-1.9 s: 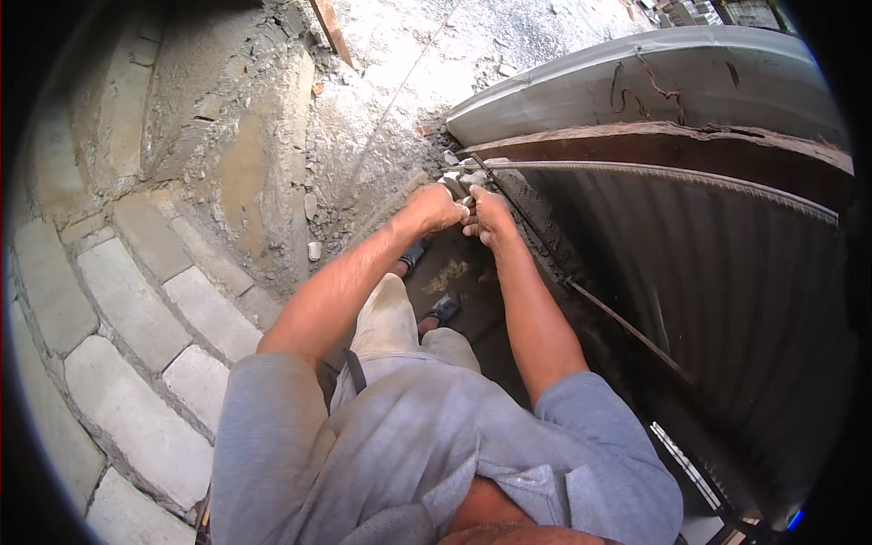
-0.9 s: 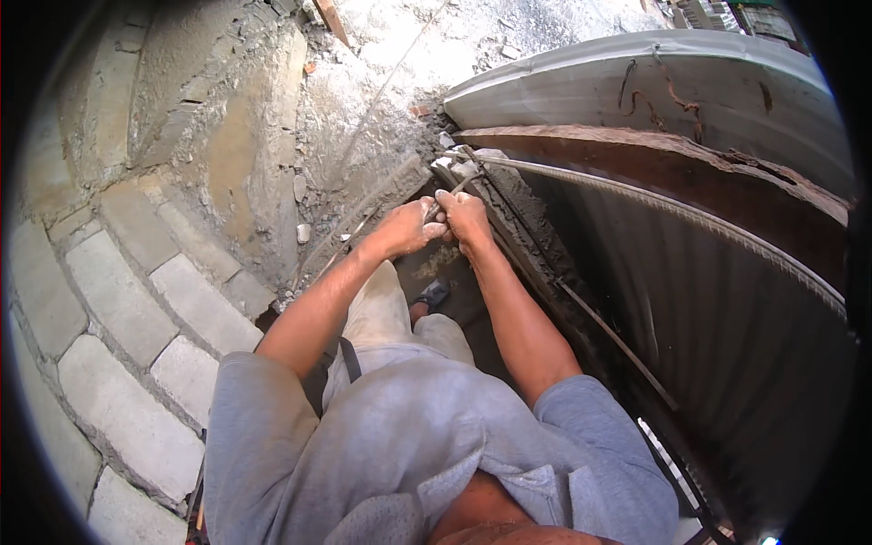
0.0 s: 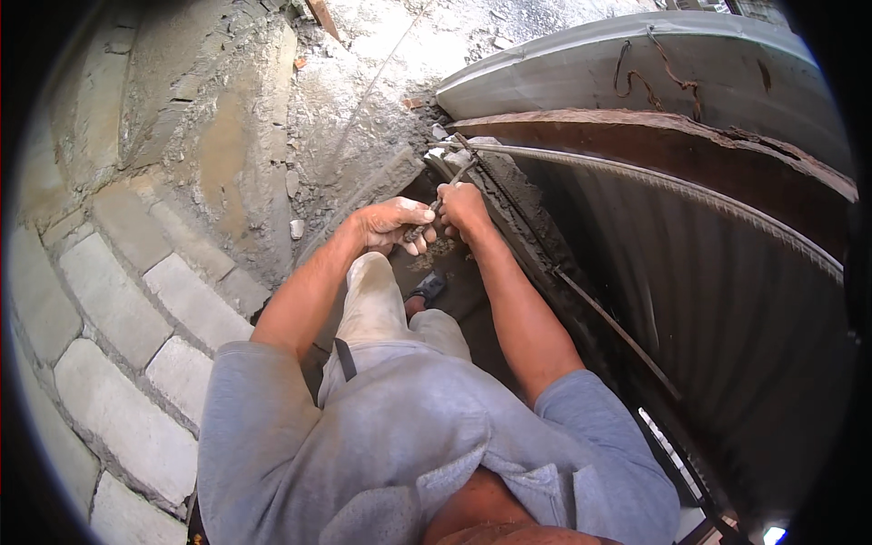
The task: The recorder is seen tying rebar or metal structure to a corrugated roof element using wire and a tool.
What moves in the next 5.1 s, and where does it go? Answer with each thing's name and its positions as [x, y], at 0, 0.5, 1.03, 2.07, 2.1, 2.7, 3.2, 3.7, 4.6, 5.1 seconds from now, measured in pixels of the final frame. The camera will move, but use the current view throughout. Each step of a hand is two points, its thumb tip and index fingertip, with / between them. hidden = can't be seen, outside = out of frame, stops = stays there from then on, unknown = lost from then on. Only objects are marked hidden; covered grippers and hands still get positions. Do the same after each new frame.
metal hooked rebar tool: [447, 191] [453, 195] [469, 213] [515, 217] [518, 214] [534, 198] [502, 200] [449, 207] [470, 272] [490, 332]
left hand: [437, 210]/[435, 219] [448, 214]/[432, 212] [477, 217]/[478, 231] [535, 154]/[526, 124] [552, 168]/[548, 138] [566, 167]/[555, 155] [565, 164]/[557, 152] [568, 166]/[563, 154] [480, 148]/[495, 137] [481, 143]/[492, 140]
right hand: [446, 184]/[445, 198] [454, 174]/[444, 187] [468, 179]/[467, 193] [505, 197]/[512, 185] [507, 197]/[511, 186] [542, 198]/[546, 198] [506, 199]/[517, 213] [457, 194]/[440, 213] [479, 282]/[484, 303] [493, 341]/[493, 360]

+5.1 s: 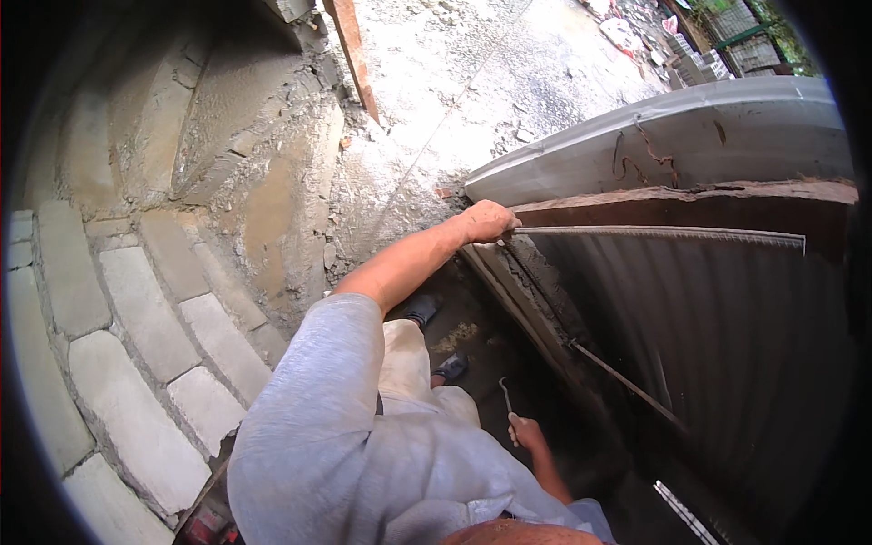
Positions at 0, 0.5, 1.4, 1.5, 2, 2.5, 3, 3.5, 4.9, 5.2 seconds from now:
metal hooked rebar tool: [508, 403] [514, 388] [443, 492] [439, 498] [437, 532] [430, 525] [440, 535] hidden hidden hidden
left hand: [503, 228]/[513, 225] [451, 246]/[440, 223] [491, 329]/[492, 323] [491, 339]/[493, 335] [491, 346]/[491, 342] [542, 425]/[543, 418] [560, 410]/[559, 406] [607, 467]/[607, 461] [594, 536]/[597, 532] [581, 536]/[583, 532]
right hand: [511, 411]/[511, 429] [512, 403]/[505, 416] [435, 499]/[425, 496] [431, 505]/[421, 501] [434, 534]/[430, 528] [423, 527]/[421, 524] [434, 539]/[432, 536] outside/[504, 543] outside outside

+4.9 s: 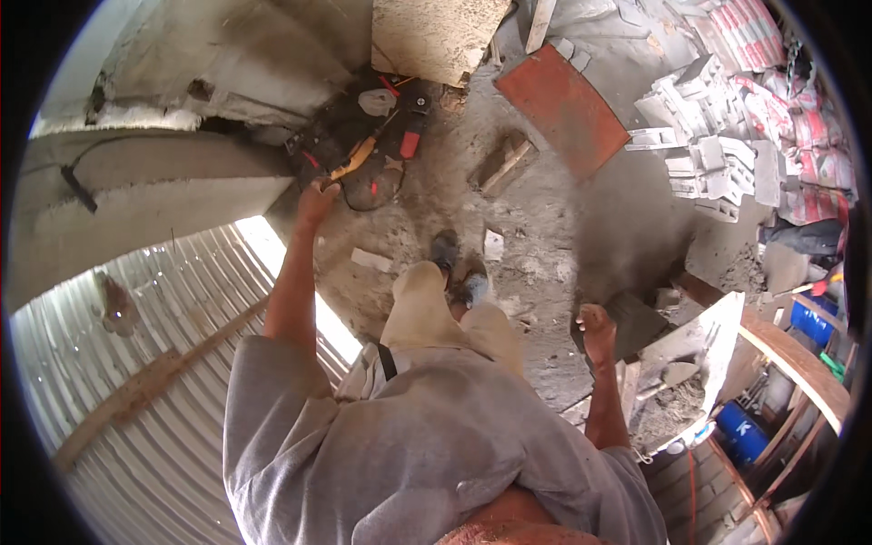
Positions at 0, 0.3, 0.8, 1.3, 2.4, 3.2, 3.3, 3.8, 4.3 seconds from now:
yellow pencil: [403, 82] [403, 82] [403, 82] [394, 85] [518, 260] [518, 325] [521, 328] [510, 302] [438, 202]
small gray metal tool: hidden hidden hidden hidden hidden hidden hidden [244, 155] [274, 232]
left hand: [340, 183]/[331, 178] [362, 130]/[354, 129] [397, 105]/[391, 103] [394, 104]/[388, 102] [287, 205]/[289, 207] [276, 153]/[274, 155] [273, 153]/[271, 153] [257, 146]/[257, 143] [274, 223]/[272, 217]
right hand: [588, 307]/[585, 306] [587, 269]/[584, 270] [547, 282]/[544, 287] [544, 312]/[540, 320] [512, 265]/[519, 267] [514, 331]/[515, 344] [514, 335]/[516, 348] [514, 318]/[516, 329] [434, 211]/[437, 218]

